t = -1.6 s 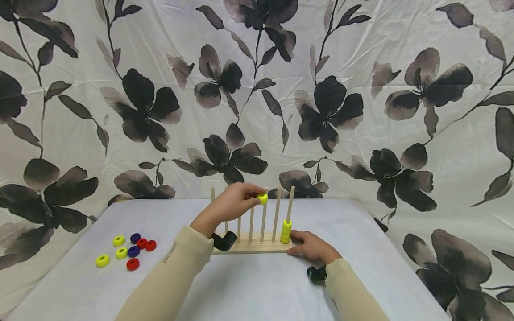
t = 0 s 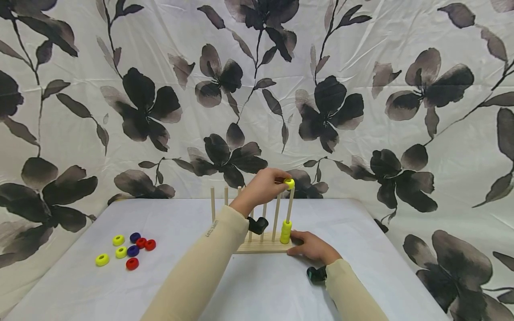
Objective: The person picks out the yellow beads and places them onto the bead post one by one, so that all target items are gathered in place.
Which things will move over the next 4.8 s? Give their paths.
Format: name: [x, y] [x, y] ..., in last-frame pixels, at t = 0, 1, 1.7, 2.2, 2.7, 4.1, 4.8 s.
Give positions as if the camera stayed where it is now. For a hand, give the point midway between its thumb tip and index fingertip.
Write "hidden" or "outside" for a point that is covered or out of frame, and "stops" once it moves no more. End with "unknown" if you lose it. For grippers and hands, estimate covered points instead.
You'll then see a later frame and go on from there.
yellow bead: [289, 184] [294, 184] [288, 219] stops
left hand: [283, 182] [287, 183] [283, 183] [272, 178] [257, 178] [209, 179] [185, 188]

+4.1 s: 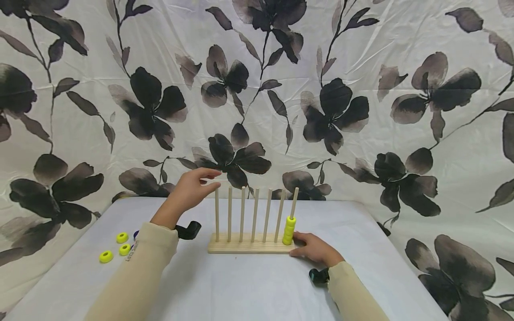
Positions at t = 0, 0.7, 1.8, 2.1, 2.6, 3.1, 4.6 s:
left hand: [214, 178] [189, 187] [148, 210] [142, 218] [132, 228] [128, 237] [123, 247]

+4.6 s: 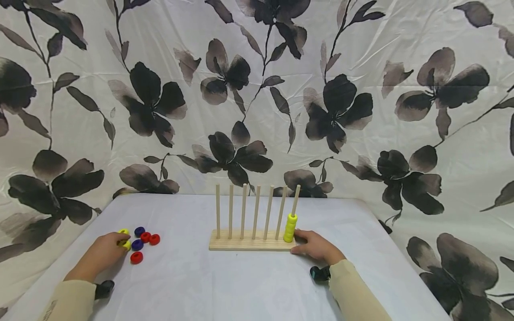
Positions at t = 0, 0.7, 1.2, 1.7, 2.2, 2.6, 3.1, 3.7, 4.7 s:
yellow bead: [126, 245] [135, 233] [147, 226] [167, 226] [190, 224] [208, 225] [224, 225] [238, 215] [258, 199]
left hand: [123, 245] [133, 231] [144, 226] [165, 224] [188, 223] [204, 223] [220, 222] [233, 214] [252, 197]

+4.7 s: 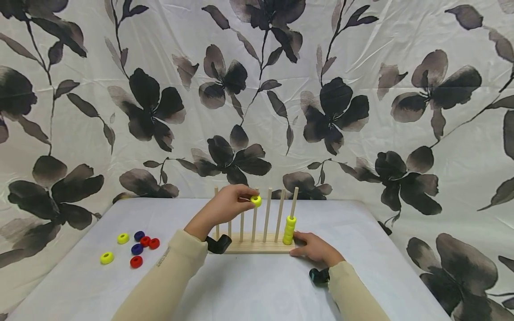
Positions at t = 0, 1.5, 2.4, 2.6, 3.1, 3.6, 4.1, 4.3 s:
yellow bead: [255, 201] [285, 184] [295, 184] [296, 184] [297, 185] [295, 199] [292, 215] [292, 215]
left hand: [250, 199] [279, 184] [288, 182] [289, 183] [290, 184] [290, 186] [285, 185] [279, 186]

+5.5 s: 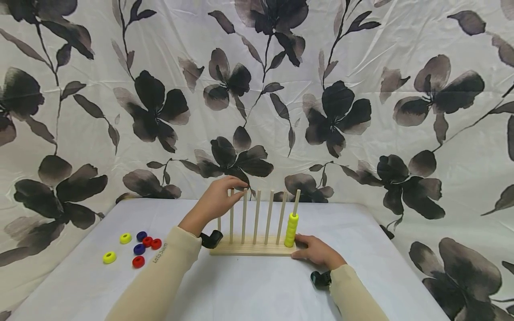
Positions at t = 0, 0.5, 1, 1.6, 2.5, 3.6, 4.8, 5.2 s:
left hand: [239, 189] [222, 189] [201, 191] [172, 203] [142, 224] [121, 247] unknown

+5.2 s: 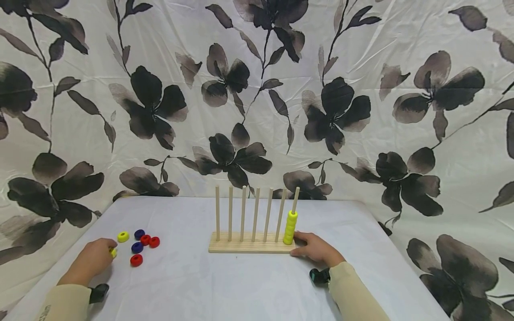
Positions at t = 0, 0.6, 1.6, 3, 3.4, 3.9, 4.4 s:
yellow bead: hidden [119, 244] [139, 222] [182, 201] [193, 191] [207, 182] [224, 179]

